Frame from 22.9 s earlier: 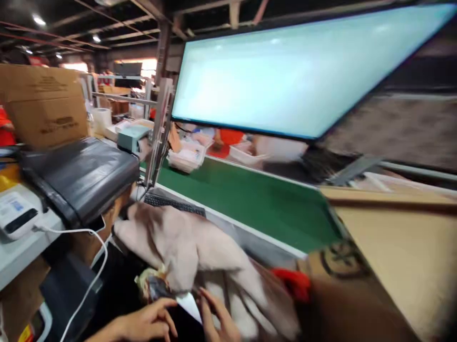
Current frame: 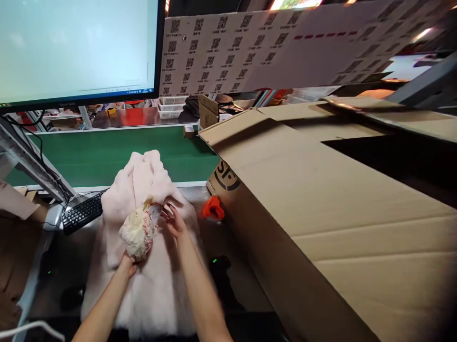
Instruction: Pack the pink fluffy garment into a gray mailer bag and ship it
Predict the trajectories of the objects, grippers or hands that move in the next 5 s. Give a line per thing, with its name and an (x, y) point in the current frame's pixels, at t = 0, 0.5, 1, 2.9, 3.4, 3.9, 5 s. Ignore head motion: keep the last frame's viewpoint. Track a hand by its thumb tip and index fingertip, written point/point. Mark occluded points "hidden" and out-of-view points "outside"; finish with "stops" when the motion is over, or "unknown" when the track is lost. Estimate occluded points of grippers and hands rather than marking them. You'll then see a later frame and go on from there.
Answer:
pink fluffy garment: (146, 258) (146, 258) (146, 258) (146, 261) (154, 308) (143, 230) (147, 220)
left hand: (142, 239)/(144, 239) (140, 230)/(131, 218) (131, 236)/(128, 224) unknown

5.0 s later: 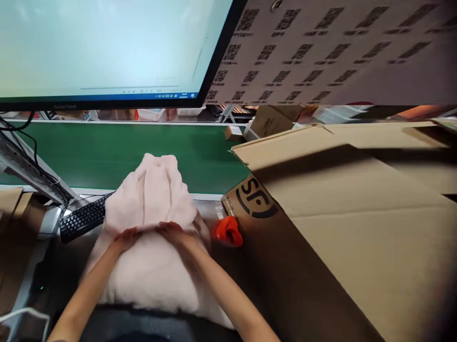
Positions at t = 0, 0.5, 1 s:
pink fluffy garment: (151, 237) (150, 224) (160, 201)
right hand: (155, 227)/(161, 230) (170, 203)/(169, 204) (178, 171)/(179, 170)

